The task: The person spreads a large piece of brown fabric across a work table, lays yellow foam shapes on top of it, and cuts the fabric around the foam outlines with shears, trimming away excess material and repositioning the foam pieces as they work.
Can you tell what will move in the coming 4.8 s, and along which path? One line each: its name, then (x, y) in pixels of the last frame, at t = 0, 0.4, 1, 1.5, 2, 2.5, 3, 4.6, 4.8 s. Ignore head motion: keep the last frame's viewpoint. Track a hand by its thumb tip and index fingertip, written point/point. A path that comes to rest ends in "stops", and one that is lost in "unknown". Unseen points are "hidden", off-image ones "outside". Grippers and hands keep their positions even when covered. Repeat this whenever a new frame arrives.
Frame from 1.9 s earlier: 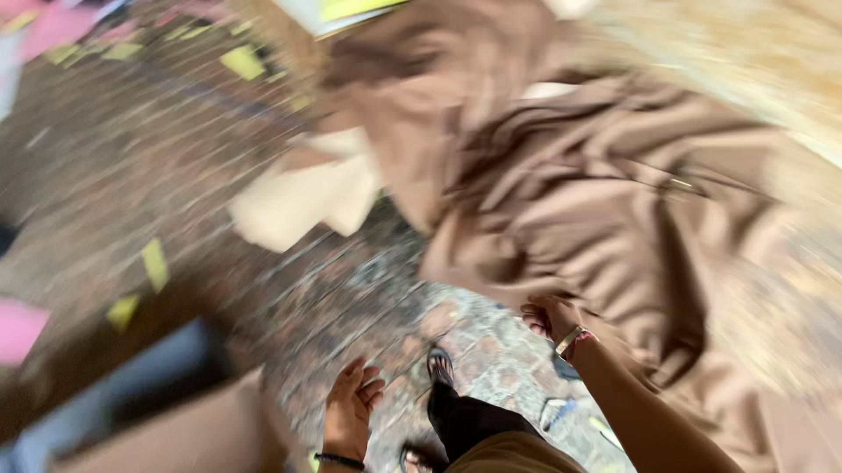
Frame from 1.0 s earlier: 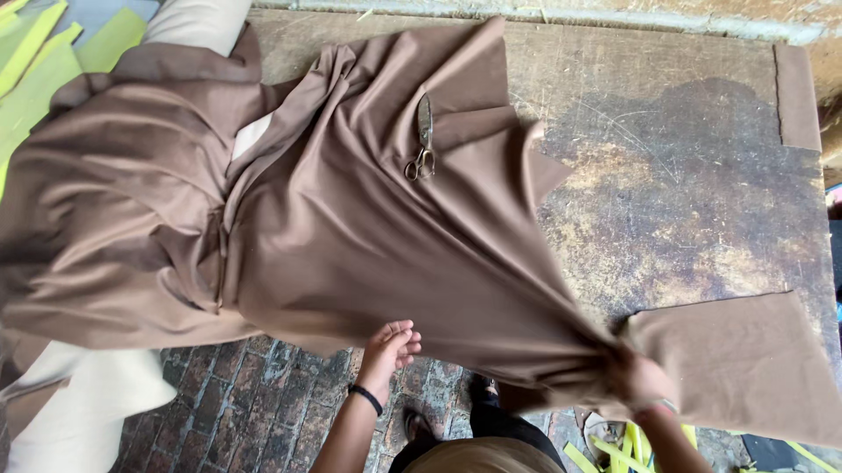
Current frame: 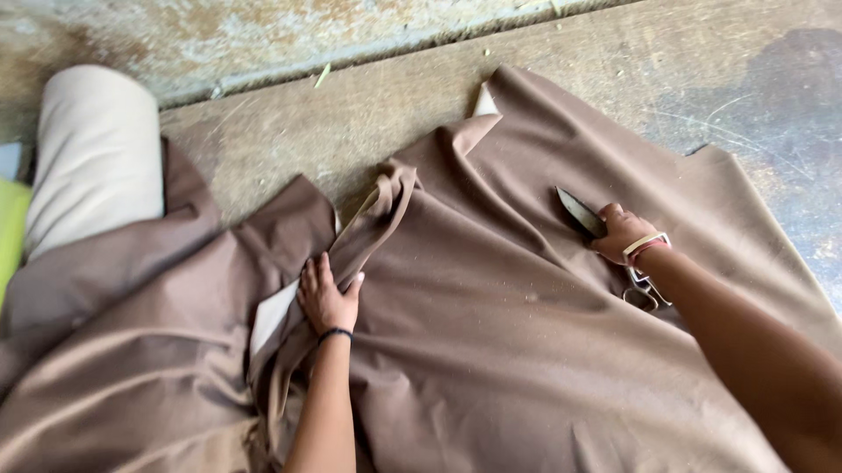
large brown fabric sheet: (487, 315) (493, 296) (534, 313) (592, 283) (549, 147) (529, 179) (608, 178) (600, 279) (612, 279)
brass-handled shears: (612, 246) (614, 114) outside outside outside (785, 32) outside outside outside
left hand: (360, 276)/(322, 253) (342, 277)/(328, 272) (311, 333)/(297, 320) (34, 155)/outside outside (335, 94)/(319, 73) (571, 262)/(552, 217) (713, 396)/(674, 355) (718, 396)/(678, 358)
right hand: (587, 245)/(602, 211) (602, 128)/(615, 120) (772, 145)/(788, 143) outside outside (773, 63)/(792, 44) outside outside outside

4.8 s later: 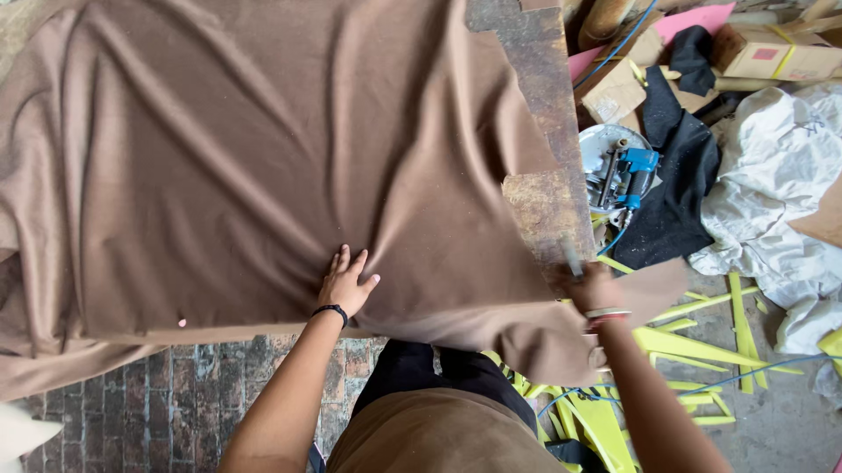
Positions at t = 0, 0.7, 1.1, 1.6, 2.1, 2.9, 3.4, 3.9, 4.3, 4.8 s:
large brown fabric sheet: (283, 171) (285, 154) (285, 117) (347, 120) (359, 110) (383, 122) (378, 100) (361, 84) (310, 129) (141, 156)
brass-handled shears: (578, 273) (572, 262) (544, 123) (492, 44) (524, 79) (532, 175) (563, 197) (599, 198) (603, 202) (487, 232)
left hand: (377, 276)/(364, 248) (348, 274)/(331, 246) (338, 86)/(316, 61) outside outside outside (456, 14)/outside (481, 200)/(487, 163) (467, 190)/(471, 154) (292, 333)/(280, 333)
right hand: (553, 280)/(564, 271) (555, 260)/(570, 264) (526, 126)/(546, 120) (467, 34)/(486, 36) (494, 93)/(512, 93) (512, 183)/(559, 149) (537, 191)/(575, 190) (573, 187)/(581, 174) (576, 177)/(589, 175) (445, 229)/(452, 219)

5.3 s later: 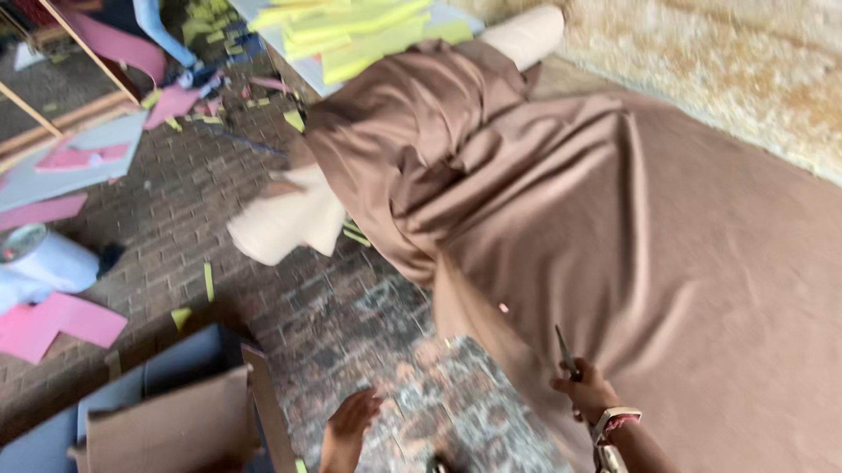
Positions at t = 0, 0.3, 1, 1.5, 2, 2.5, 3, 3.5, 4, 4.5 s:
brass-handled shears: (576, 381) (511, 325) (480, 215) hidden hidden hidden hidden hidden hidden hidden
seamed yellow foam panel with board backing: hidden outside outside outside outside outside outside outside outside (340, 51)
smooth yellow foam panel with board backing: hidden hidden hidden hidden hidden (297, 13) (297, 13) (297, 13) (297, 13) (322, 7)
left hand: (369, 400)/(372, 391) (308, 357)/(317, 353) (290, 237)/(300, 241) (273, 183)/(279, 186) (254, 146)/(260, 151) (238, 125)/(245, 128) (266, 52)/(272, 50) (305, 30)/(303, 12) outside (296, 51)/(299, 33)
right hand: (554, 381)/(564, 366) (489, 316)/(496, 306) (468, 200)/(493, 189) (404, 179)/(416, 174) (298, 120)/(303, 116) (276, 83)/(280, 80) (311, 41)/(314, 40) (325, 23)/(327, 19) outside (350, 43)/(356, 60)

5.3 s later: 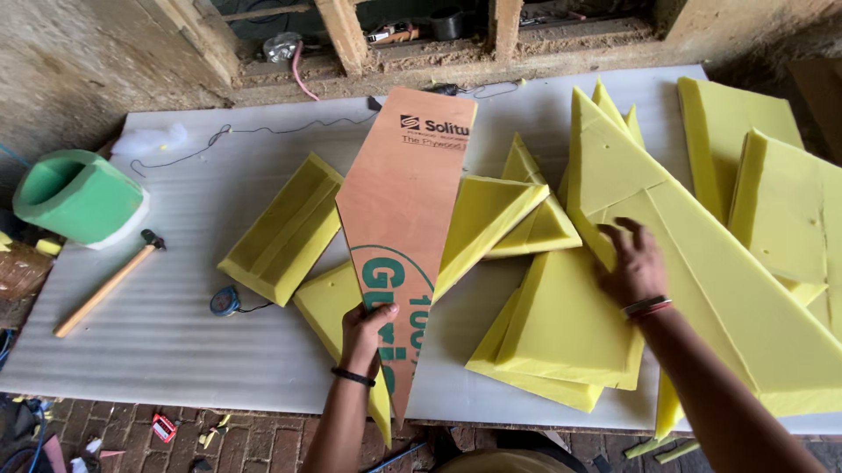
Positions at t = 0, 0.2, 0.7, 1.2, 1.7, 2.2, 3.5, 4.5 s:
seamed yellow foam panel with board backing: (684, 269) (684, 271) (684, 271) (684, 285) (710, 293) outside outside outside
smooth yellow foam panel with board backing: (401, 223) (412, 225) (550, 248) (578, 333) (574, 321) (749, 393) outside outside
left hand: (392, 307)/(391, 305) (348, 326)/(354, 322) (469, 349)/(477, 311) (544, 349)/(526, 328) (543, 347)/(515, 328) (689, 431)/(662, 386) outside outside
right hand: (593, 261)/(601, 227) (521, 225)/(523, 183) (553, 205)/(579, 174) (742, 308)/(798, 299) (812, 339)/(812, 364) outside outside outside

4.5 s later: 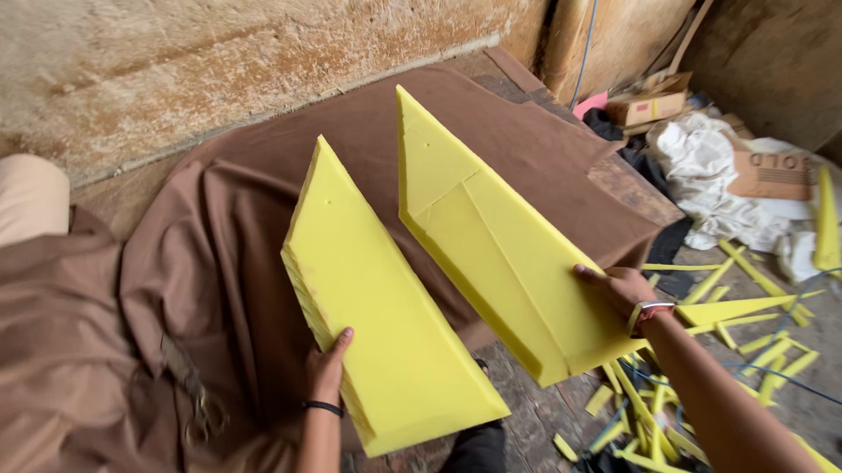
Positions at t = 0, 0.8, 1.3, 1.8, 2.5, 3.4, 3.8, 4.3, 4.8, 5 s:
brass-handled shears: (193, 390) (193, 390) (193, 390) (193, 390) (193, 390) (193, 390) (193, 390) (180, 387) (426, 258) (495, 212)
seamed yellow foam panel with board backing: (507, 256) (499, 147) (494, 160) (484, 166) (481, 166) (471, 172) stops
smooth yellow foam panel with board backing: (375, 315) (376, 240) (376, 240) (376, 240) (376, 240) (358, 239) (353, 214) (353, 219) (431, 235) (431, 235)
left hand: (348, 331)/(343, 327) (469, 253)/(445, 253) (512, 235)/(479, 247) (507, 240)/(473, 250) (507, 233)/(469, 244) (435, 305)/(415, 352) (334, 361)/(331, 360) (202, 414)/(184, 426) (446, 270)/(449, 277) (523, 220)/(522, 228)
right hand: (580, 268)/(591, 292) (534, 186)/(549, 200) (550, 199)/(542, 203) (528, 217)/(520, 192) (526, 209)/(514, 187) (497, 218)/(485, 203) (411, 294)/(397, 250) (420, 296)/(405, 251) (472, 283)/(458, 287) (539, 244)/(522, 252)

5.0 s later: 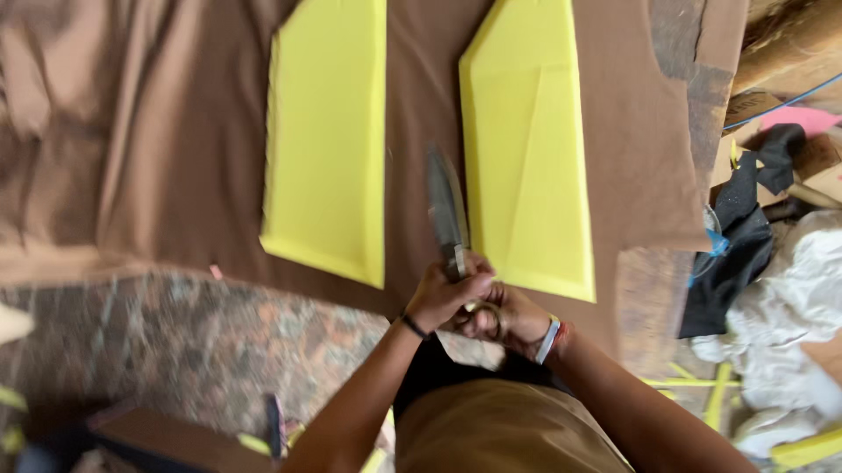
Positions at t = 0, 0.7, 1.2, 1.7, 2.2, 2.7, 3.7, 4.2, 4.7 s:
large brown fabric sheet: (414, 145) (414, 145) (416, 236) (406, 226) (393, 205) (399, 187) (410, 140) stops
brass-handled shears: (455, 256) (671, 320) (615, 300) (562, 291) (516, 287) (481, 292) (449, 283) (435, 226) (434, 199)
left hand: (488, 281)/(484, 283) (547, 361)/(529, 323) (566, 347)/(557, 317) (543, 346)/(561, 315) (545, 351)/(572, 321) (538, 362)/(545, 338) (385, 240)/(356, 171) (381, 239)/(348, 173) (383, 179)/(358, 132)
right hand: (479, 319)/(460, 304) (694, 351)/(696, 330) (644, 330)/(642, 302) (590, 318)/(596, 297) (538, 313)/(556, 297) (497, 320)/(506, 306) (433, 312)/(447, 329) (417, 265)/(432, 278) (412, 228)/(426, 253)

